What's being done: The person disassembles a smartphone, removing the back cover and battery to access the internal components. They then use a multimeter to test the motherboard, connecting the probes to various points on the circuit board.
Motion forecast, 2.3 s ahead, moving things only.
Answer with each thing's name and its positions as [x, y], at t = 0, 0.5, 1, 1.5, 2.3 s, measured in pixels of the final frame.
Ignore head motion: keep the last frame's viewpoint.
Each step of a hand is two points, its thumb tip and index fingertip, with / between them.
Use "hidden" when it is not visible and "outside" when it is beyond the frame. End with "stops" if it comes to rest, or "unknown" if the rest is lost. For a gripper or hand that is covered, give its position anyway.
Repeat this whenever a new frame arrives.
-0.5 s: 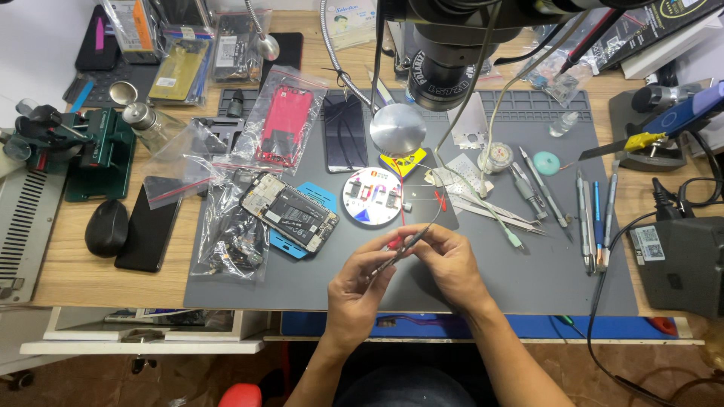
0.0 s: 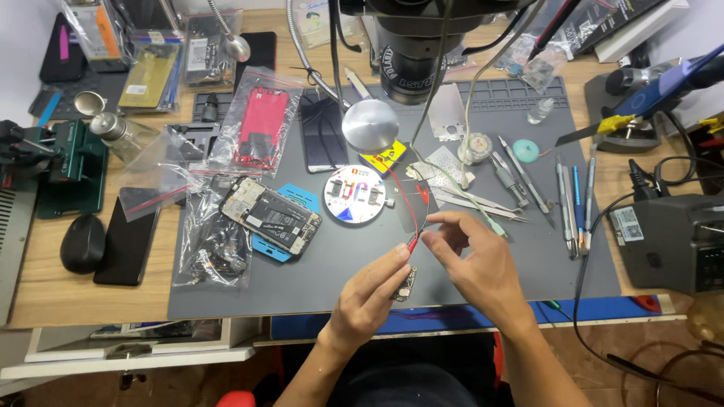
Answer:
red multimeter probe: [412, 244] [430, 245] [432, 237] [415, 244] [411, 245]
left hand: [397, 278]/[407, 267] [412, 280]/[419, 274] [399, 277]/[406, 277] [395, 274]/[405, 276] [391, 275]/[401, 276]
right hand: [427, 237]/[428, 229] [430, 227]/[435, 218] [430, 242]/[435, 214] [413, 252]/[421, 242] [405, 254]/[414, 246]

